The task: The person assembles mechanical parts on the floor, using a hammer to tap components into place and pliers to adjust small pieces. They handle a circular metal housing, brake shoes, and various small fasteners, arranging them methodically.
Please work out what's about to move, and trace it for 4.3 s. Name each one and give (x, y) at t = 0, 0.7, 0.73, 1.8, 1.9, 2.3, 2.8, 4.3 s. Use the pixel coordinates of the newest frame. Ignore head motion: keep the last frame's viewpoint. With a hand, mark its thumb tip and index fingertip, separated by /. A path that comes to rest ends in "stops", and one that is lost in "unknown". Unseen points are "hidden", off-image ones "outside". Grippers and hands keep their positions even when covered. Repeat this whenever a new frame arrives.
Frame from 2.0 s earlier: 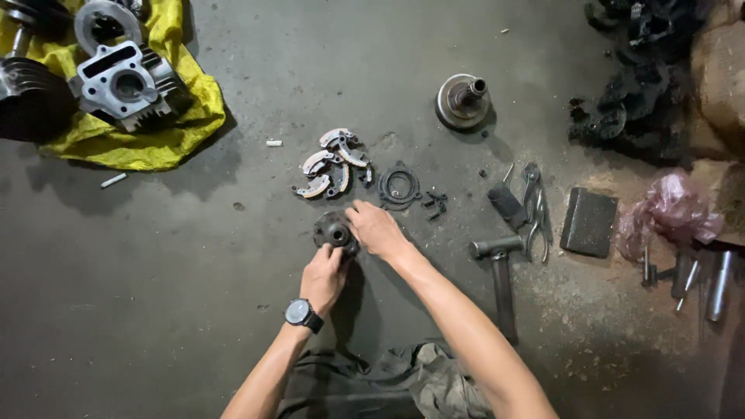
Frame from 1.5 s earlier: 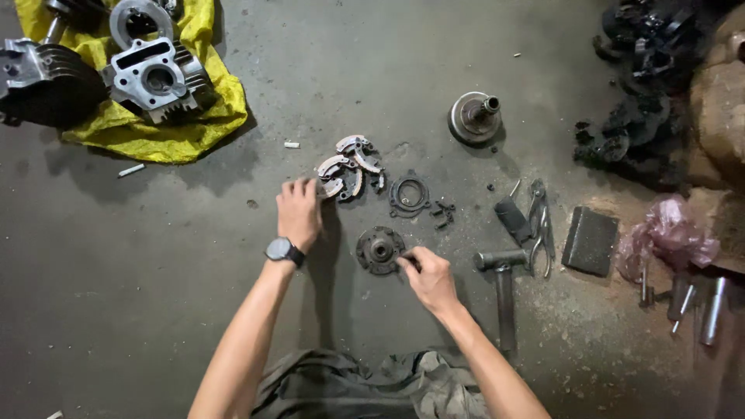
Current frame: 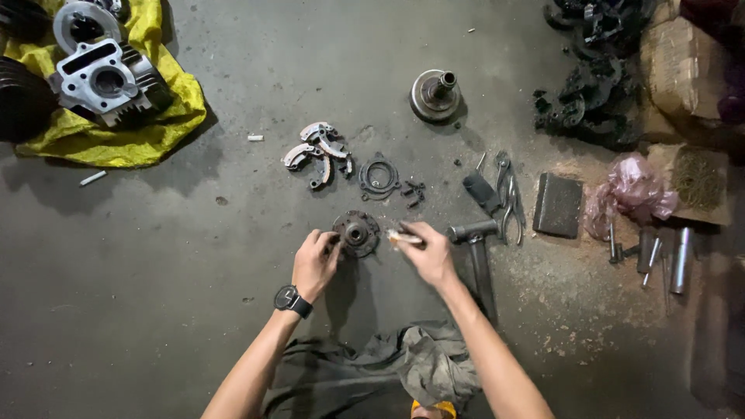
curved silver clutch shoe: (404, 237) (392, 256) (392, 256) (370, 265) (363, 265) (346, 262) stops
curved silver clutch shoe: (299, 154) (299, 154) (299, 154) (299, 154) (299, 154) (302, 156) (353, 222) (370, 250)
left hand: (339, 244)/(335, 235) (350, 246)/(349, 228) (351, 246)/(350, 228) (351, 243)/(357, 226) (350, 242)/(360, 224) (299, 175)/(289, 150) (340, 226)/(352, 231) (312, 166)/(306, 147)
right hand: (397, 244)/(400, 225) (403, 245)/(386, 248) (403, 246)/(386, 248) (369, 274)/(370, 247) (366, 279)/(363, 250) (360, 259)/(362, 239) (384, 226)/(371, 220) (365, 259)/(371, 236)

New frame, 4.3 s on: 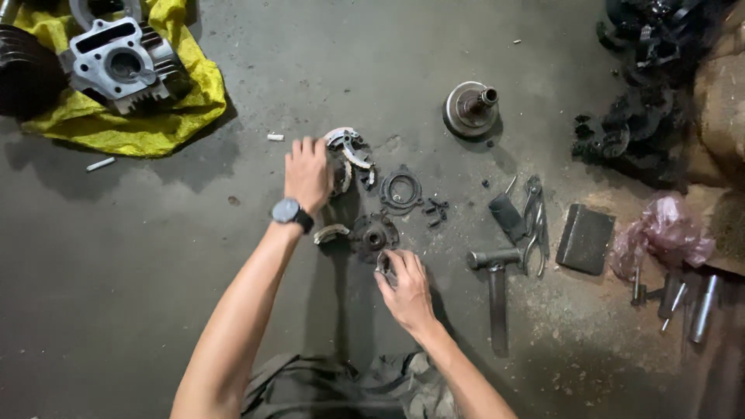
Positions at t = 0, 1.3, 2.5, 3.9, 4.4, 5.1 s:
round dark clutch hub plate: (374, 237) (371, 233) (380, 253) stops
curved silver clutch shoe: (331, 234) (330, 227) (349, 225) (360, 217) stops
curved silver clutch shoe: (339, 136) (435, 267) (408, 274) (401, 286) stops
left hand: (329, 167)/(325, 146) (340, 230)/(333, 221) (371, 261)/(376, 240) (367, 266)/(376, 253) stops
right hand: (378, 276)/(388, 252) (439, 253)/(428, 251) (411, 271)/(416, 248) (425, 236)/(426, 225) (400, 237)/(401, 229) (397, 257)/(407, 238)

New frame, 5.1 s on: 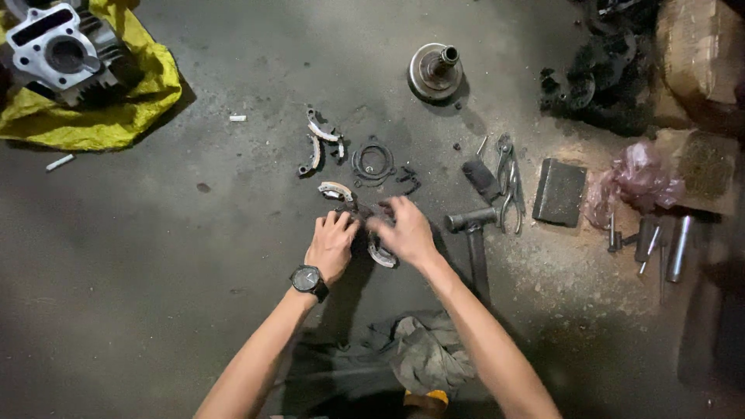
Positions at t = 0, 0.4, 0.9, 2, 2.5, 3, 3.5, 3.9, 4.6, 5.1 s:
round dark clutch hub plate: (362, 223) (352, 224) (364, 233) (372, 238) (374, 232) (375, 229) (369, 226) stops
curved silver clutch shoe: (335, 191) (333, 192) (314, 209) (325, 233) (322, 235) (318, 237) hidden hidden (357, 270) (388, 254)
curved silver clutch shoe: hidden hidden (355, 270) (387, 263) (385, 266) (386, 265) (387, 227) (380, 213) hidden hidden
curved silver clutch shoe: (382, 254) (369, 219) (377, 212) (360, 207) hidden hidden hidden hidden hidden hidden
left hand: (347, 239)/(357, 221) (347, 242)/(356, 224) (359, 230)/(367, 198) (384, 228)/(386, 229) (363, 236)/(363, 198) (362, 230)/(367, 198) (360, 232)/(365, 198) (362, 236)/(346, 211) (343, 239)/(370, 200) (359, 253)/(354, 198)
right hand: (374, 227)/(383, 207) (434, 204)/(445, 185) (431, 199)/(430, 186) (394, 235)/(395, 224) (387, 227)/(391, 218) (382, 247)/(397, 218) (418, 233)/(424, 218) (424, 209)/(427, 194) (428, 196)/(431, 196) (388, 221)/(389, 213)

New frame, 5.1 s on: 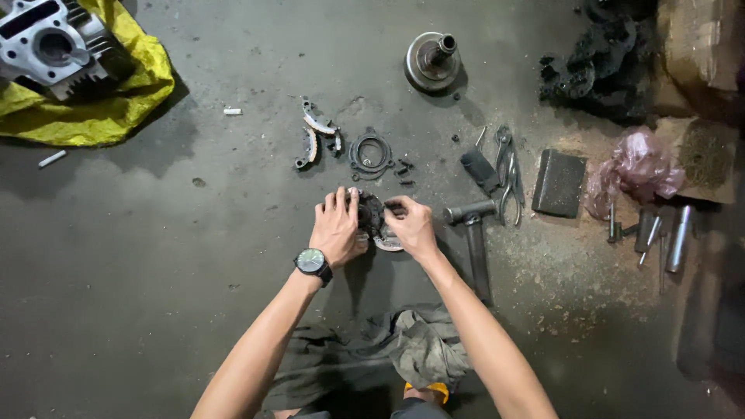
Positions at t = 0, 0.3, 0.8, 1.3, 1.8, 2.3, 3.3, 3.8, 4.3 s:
round dark clutch hub plate: (367, 216) (364, 217) (363, 216) (366, 213) (364, 213) (391, 218) (376, 229) (382, 220) (379, 238)
curved silver clutch shoe: (388, 243) (384, 243) (383, 241) (394, 225) (380, 210) (400, 198) hidden hidden hidden
left hand: (358, 243)/(351, 188) (358, 243)/(351, 189) (359, 243)/(350, 188) (359, 241)/(351, 186) (354, 231)/(353, 183) (403, 265)/(381, 176) (390, 268)/(383, 189) (394, 268)/(378, 178) (377, 277)/(387, 202)
right hand: (386, 211)/(387, 202) (376, 210)/(379, 201) (376, 213)/(378, 203) (402, 229)/(411, 194) (386, 204)/(387, 195) (420, 215)/(397, 195) (428, 211)/(400, 192) (390, 253)/(391, 186) (424, 217)/(388, 198)

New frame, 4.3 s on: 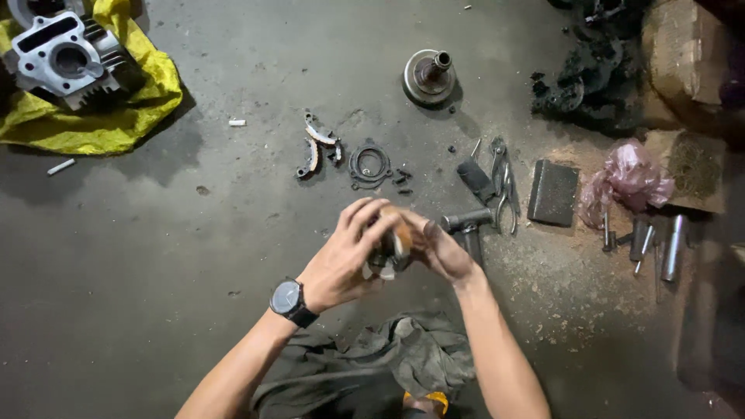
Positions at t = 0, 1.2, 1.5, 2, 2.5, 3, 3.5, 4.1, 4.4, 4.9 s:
round dark clutch hub plate: (384, 247) (363, 224) (369, 219) (356, 223) stops
dark metal pliers: (498, 165) (498, 165) (498, 165) (498, 165) (513, 152) (487, 186) (376, 234) stops
small dark spring: hidden (408, 194) (423, 191) (370, 207) (349, 204) (352, 202) (355, 201) stops
left hand: (382, 284)/(392, 209) (369, 249)/(372, 198) (378, 235)/(387, 197) (366, 209)/(368, 202) (334, 206)/(335, 198) (347, 206)/(350, 195) (349, 206)/(353, 197) (351, 220)/(358, 208) (352, 217)/(358, 207) (351, 209)/(356, 200)
right hand: (428, 226)/(394, 209) (406, 221)/(413, 205) (420, 198)/(425, 187) (441, 186)/(444, 186) (506, 147)/(519, 145) (459, 194)/(438, 201) (374, 248)/(378, 254) (376, 248)/(383, 253) (370, 255)/(370, 252) (369, 247)/(364, 241)

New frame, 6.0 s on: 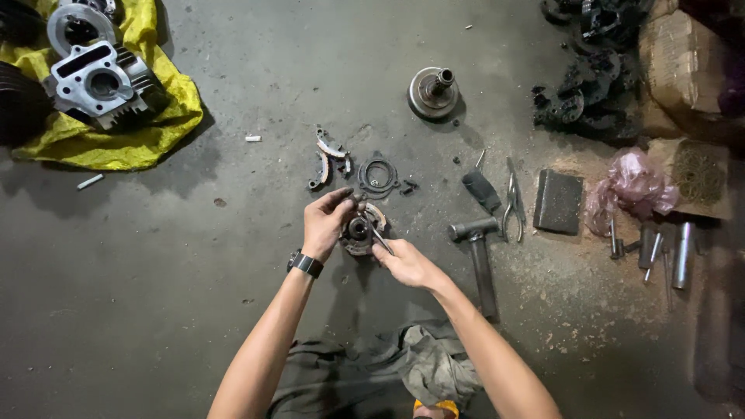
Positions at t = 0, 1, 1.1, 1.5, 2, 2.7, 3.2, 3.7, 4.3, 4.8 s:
dark metal pliers: (381, 240) (381, 234) (381, 234) (379, 235) (397, 230) (399, 209) (418, 235) (419, 228) (386, 214) (398, 217)
left hand: (348, 201)/(351, 189) (353, 221)/(364, 206) (354, 219)/(364, 206) (356, 216)/(364, 206) (358, 212)/(358, 201) (370, 235)/(370, 225) (343, 237)/(339, 229) (376, 244)/(373, 228) (372, 240)/(372, 227) (358, 256)/(329, 233)
right hand: (375, 248)/(384, 260) (376, 251)/(382, 253) (373, 254)/(376, 254) (373, 251)/(368, 250) (390, 241)/(384, 252) (389, 224)/(386, 222) (416, 237)/(417, 225) (413, 219)/(414, 219) (379, 208)/(380, 207) (384, 218)/(383, 216)

